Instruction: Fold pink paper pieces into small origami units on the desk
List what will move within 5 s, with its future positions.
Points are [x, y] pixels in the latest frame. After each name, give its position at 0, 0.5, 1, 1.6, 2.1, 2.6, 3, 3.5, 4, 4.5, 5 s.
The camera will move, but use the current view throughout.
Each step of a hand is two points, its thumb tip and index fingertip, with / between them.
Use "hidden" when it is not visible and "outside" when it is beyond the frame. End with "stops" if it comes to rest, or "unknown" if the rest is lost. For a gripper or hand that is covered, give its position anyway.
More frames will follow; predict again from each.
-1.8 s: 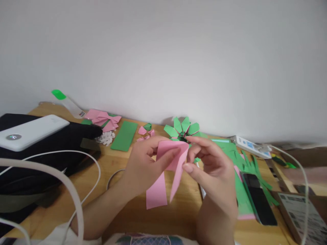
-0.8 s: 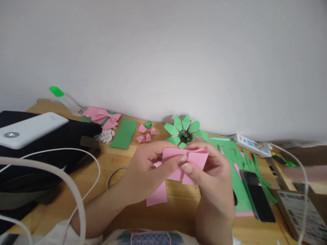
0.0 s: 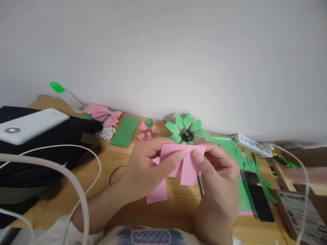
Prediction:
folded pink paper piece: [185, 162] [184, 160] [184, 160] [181, 161] [179, 159] [176, 152] [176, 152] [181, 159] [186, 173] [186, 174] [201, 171]
left hand: [178, 151]/[182, 160] [179, 149]/[182, 159] [180, 149]/[183, 164] [179, 147]/[180, 155] [176, 144]/[180, 151] [175, 140]/[176, 146] [174, 140]/[176, 147] [176, 151]/[176, 157] [179, 156]/[178, 171] [178, 152]/[181, 164] [165, 140]/[169, 146]
right hand: [193, 153]/[194, 152] [189, 153]/[191, 154] [192, 151]/[192, 156] [187, 150]/[187, 157] [194, 145]/[193, 151] [184, 149]/[185, 157] [186, 150]/[188, 155] [188, 154]/[188, 163] [194, 163]/[192, 175] [209, 165]/[204, 165] [219, 166]/[216, 176]

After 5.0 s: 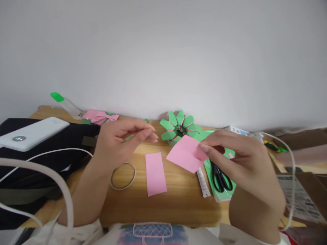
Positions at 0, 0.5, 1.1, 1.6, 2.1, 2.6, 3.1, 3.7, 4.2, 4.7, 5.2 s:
folded pink paper piece: [187, 153] [176, 146] [179, 165] [173, 174] [174, 180] [173, 180] [172, 181] [171, 181] [171, 181] [174, 179] [174, 180]
left hand: [154, 130]/[157, 134] [169, 144]/[170, 151] [172, 180]/[173, 168] [172, 187]/[171, 179] [163, 206]/[167, 187] [160, 207]/[164, 188] [160, 206]/[164, 190] [159, 207]/[166, 191] [159, 201]/[166, 188] [158, 205]/[165, 191] [158, 203]/[162, 194]
right hand: [201, 147]/[198, 155] [186, 148]/[185, 144] [185, 167]/[190, 152] [179, 182]/[176, 182] [177, 187]/[173, 187] [172, 182]/[170, 182] [171, 180]/[171, 182] [171, 179]/[172, 182] [171, 178]/[171, 180] [170, 198]/[168, 186] [172, 182]/[171, 179]

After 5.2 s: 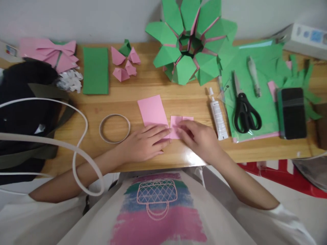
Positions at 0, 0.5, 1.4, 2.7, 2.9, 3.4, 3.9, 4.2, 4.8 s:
left hand: [163, 151]/[167, 142] [163, 151]/[168, 142] [164, 151]/[169, 140] [165, 155]/[171, 138] [165, 155]/[171, 138] [166, 151]/[172, 137] [166, 150]/[171, 137] [165, 154]/[170, 138] [169, 158]/[173, 136]
right hand: [179, 130]/[177, 127] [177, 128]/[179, 132] [176, 128]/[178, 132] [177, 143]/[178, 129] [177, 142]/[180, 128] [198, 140]/[187, 136] [189, 134]/[186, 133] [188, 126]/[189, 130] [187, 124]/[189, 128]

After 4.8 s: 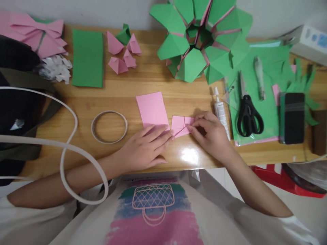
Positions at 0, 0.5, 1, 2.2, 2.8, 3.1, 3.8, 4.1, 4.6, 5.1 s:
folded pink paper piece: [182, 125] [183, 126] [183, 125] [183, 126] [183, 126] [183, 125] [182, 126] [182, 126] [185, 129] [186, 133]
left hand: [168, 160]/[174, 137] [167, 160]/[173, 137] [171, 161]/[172, 138] [165, 153]/[171, 138] [165, 154]/[170, 138] [166, 155]/[172, 138] [165, 155]/[170, 139] [164, 155]/[171, 139] [175, 140]/[175, 140] [193, 131]/[186, 131]
right hand: [189, 126]/[191, 130] [188, 125]/[192, 130] [173, 164]/[175, 141] [170, 159]/[177, 134] [170, 159]/[173, 137] [172, 159]/[176, 137] [184, 149]/[193, 130] [185, 146]/[193, 129] [185, 122]/[186, 112] [194, 146]/[193, 130]

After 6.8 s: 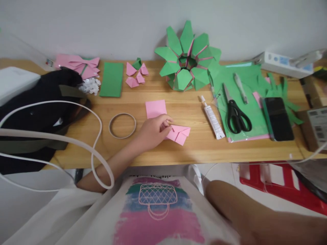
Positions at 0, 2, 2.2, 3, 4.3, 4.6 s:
left hand: [170, 128]/[172, 124] [165, 123]/[169, 122] [166, 123]/[169, 122] [166, 122]/[169, 122] [170, 139]/[175, 138] [168, 144]/[174, 141]

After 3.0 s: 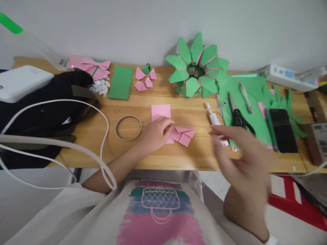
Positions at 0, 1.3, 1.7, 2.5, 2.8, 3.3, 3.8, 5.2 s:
folded pink paper piece: [182, 135] [186, 141] [186, 141] [186, 140] [186, 140] [186, 140] [187, 139] [178, 160]
left hand: [171, 127]/[174, 127] [175, 145]/[179, 143] [173, 149]/[178, 146] [170, 163]/[180, 148] [170, 164]/[181, 147] [171, 164]/[179, 147] [173, 165]/[180, 148] [160, 142]/[165, 142]
right hand: [196, 146]/[196, 131] [192, 150]/[186, 147] [191, 149]/[187, 148] [191, 140]/[191, 141] [191, 140]/[192, 142] [191, 139]/[193, 142] [183, 161]/[184, 147] [180, 171]/[184, 162]

